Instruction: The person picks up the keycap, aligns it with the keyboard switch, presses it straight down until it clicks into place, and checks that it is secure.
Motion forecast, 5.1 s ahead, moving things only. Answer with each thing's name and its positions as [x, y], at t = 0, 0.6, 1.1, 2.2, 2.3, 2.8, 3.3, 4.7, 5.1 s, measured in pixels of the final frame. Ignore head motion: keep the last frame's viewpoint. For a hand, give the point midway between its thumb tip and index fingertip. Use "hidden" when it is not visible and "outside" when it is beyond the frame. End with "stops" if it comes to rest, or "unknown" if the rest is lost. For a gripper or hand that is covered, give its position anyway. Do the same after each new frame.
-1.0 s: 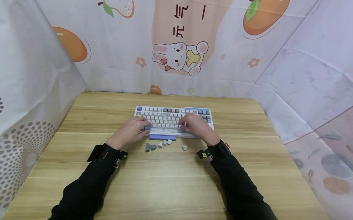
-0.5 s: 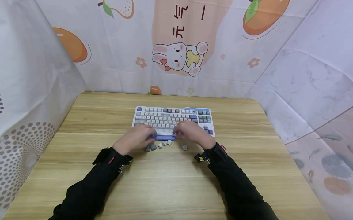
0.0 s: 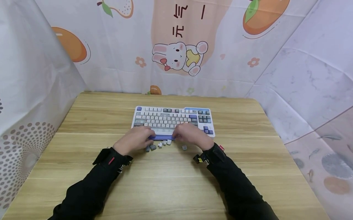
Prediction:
purple spacebar keycap: [163, 138] [162, 141] [163, 141] [163, 138] [163, 137] [163, 130] stops
left hand: [156, 142] [156, 142] [157, 142] [157, 138] [157, 137] [158, 130] stops
right hand: [176, 141] [176, 144] [175, 144] [175, 140] [175, 139] [175, 131] stops

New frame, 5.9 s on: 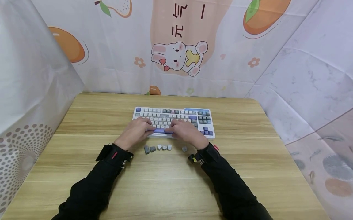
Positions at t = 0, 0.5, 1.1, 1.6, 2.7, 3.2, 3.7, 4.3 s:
small white keycap: [159, 147] [159, 147] [159, 147] [159, 147] [159, 147] [159, 146] [160, 144] [172, 128]
left hand: [157, 132] [157, 132] [157, 133] [156, 133] [150, 124] unknown
right hand: [171, 134] [171, 134] [170, 134] [169, 134] [161, 151] [160, 150] [161, 148] [174, 130]

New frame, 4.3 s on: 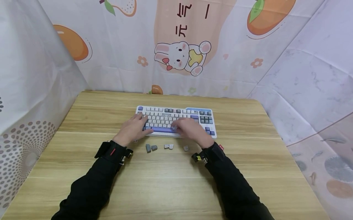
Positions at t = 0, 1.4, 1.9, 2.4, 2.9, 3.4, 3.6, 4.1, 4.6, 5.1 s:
small white keycap: [174, 127] [189, 120] [189, 120] [196, 117] [198, 112] stops
right hand: [176, 129] [191, 121] [191, 121] [197, 118] [201, 113] stops

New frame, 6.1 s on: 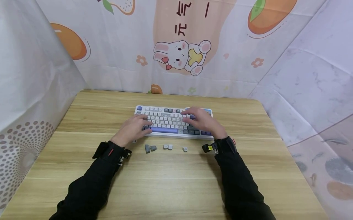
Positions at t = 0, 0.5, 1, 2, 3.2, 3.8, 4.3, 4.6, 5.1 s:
right hand: [185, 117] [176, 135] [169, 145] [166, 149] [167, 151] [168, 153] [172, 150] [171, 150] [162, 150]

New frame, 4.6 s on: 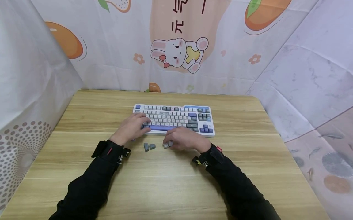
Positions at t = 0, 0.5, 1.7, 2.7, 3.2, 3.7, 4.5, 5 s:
dark gray keycap: [152, 146] [152, 146] [152, 145] [157, 142] [172, 133] [180, 129] stops
right hand: [169, 148] [161, 148] [150, 150] [158, 146] [172, 136] [182, 131] stops

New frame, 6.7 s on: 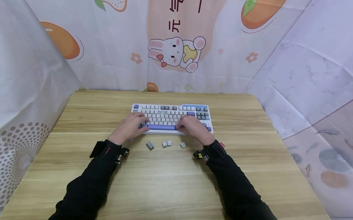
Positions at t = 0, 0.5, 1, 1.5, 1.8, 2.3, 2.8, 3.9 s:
left hand: [151, 126] [151, 126] [151, 126] [166, 120] [179, 125] [189, 143] [189, 150] [183, 144]
right hand: [181, 130] [180, 129] [182, 119] [187, 118] [189, 118] [188, 118] [187, 120] [186, 123]

